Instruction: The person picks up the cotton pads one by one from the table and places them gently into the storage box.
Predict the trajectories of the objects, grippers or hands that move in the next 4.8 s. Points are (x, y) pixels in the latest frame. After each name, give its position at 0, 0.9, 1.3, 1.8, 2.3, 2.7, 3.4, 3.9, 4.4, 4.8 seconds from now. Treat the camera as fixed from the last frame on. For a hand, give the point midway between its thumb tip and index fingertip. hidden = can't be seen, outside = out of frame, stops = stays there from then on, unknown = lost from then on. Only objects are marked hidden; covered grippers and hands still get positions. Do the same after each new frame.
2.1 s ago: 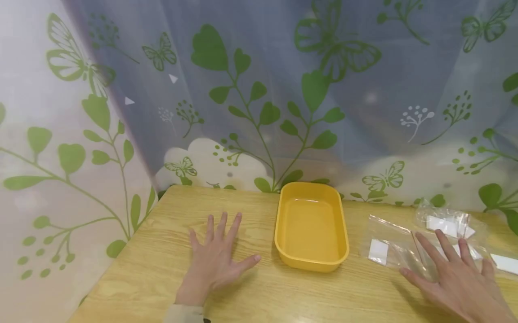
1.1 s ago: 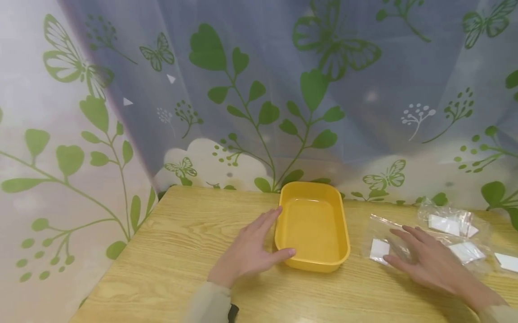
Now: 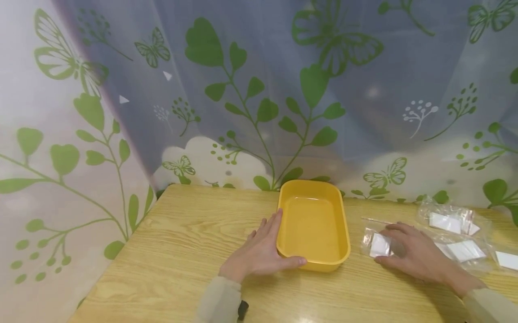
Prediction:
clear bag with square cotton pad: (380, 241) (379, 237) (376, 230) (372, 223) (357, 217) (338, 212) (315, 224) (313, 238) stops
right hand: (371, 241) (370, 228) (371, 221) (369, 214) (358, 208) (339, 205) (312, 213) (316, 216) (334, 220) (350, 230)

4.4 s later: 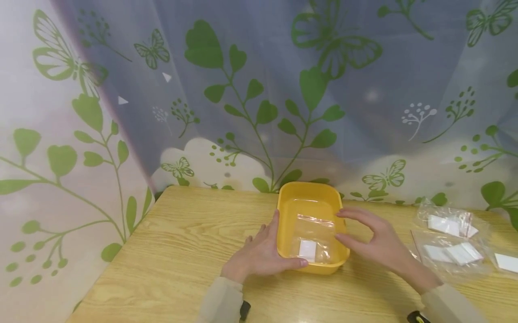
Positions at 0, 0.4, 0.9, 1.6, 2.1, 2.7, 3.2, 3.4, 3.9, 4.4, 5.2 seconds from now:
clear zip bag with cotton pad: (452, 253) (452, 253) (452, 253) (452, 253) (452, 253) (452, 253) (449, 253) (449, 253) (446, 251) (440, 247) (414, 243)
right hand: (333, 222) (349, 232) (379, 235) (425, 238) (443, 237) (447, 240) unknown

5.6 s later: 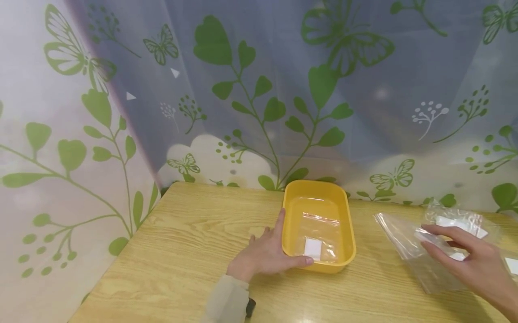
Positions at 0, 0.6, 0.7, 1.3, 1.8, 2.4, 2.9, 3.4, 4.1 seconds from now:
clear zip bag with cotton pad: (411, 237) (398, 232) (396, 230) (374, 220) (355, 216) (331, 222) (316, 226) (316, 236) (315, 239)
right hand: (415, 233) (403, 228) (401, 226) (383, 218) (364, 215) (339, 217) (320, 220) (317, 221) (338, 219)

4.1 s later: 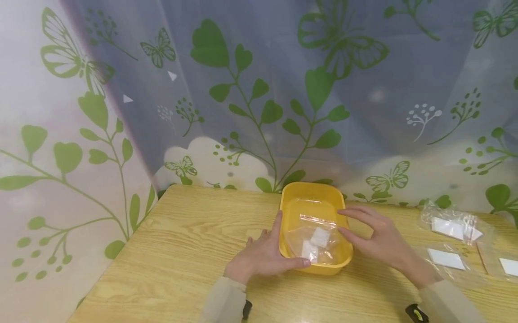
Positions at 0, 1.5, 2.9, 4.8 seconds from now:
right hand: (335, 220) (388, 231) (432, 256) unknown

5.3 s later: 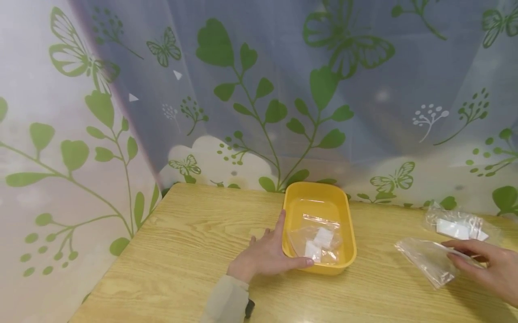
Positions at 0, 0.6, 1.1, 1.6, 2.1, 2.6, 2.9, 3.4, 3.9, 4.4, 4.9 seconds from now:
clear zip bag with long cotton pad: (433, 258) (422, 254) (414, 245) (398, 238) (381, 228) (357, 224) (341, 222) (327, 221) (318, 221) (316, 227) (313, 233)
right hand: (435, 245) (425, 240) (420, 234) (405, 227) (386, 217) (362, 211) (350, 211) (337, 208) (327, 206) (318, 211) (322, 208)

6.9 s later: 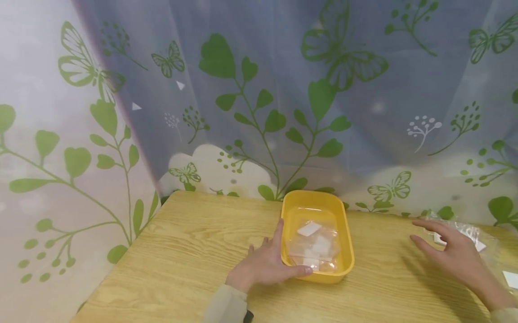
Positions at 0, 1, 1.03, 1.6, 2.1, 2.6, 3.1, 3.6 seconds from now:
crinkled clear packet with cotton pad: (449, 232) (449, 234) (449, 234) (450, 234) (448, 235) (437, 235) (425, 231) (413, 228)
right hand: (403, 226) (438, 225) (439, 225) (438, 229) (434, 232) (426, 232) (419, 233) (407, 227)

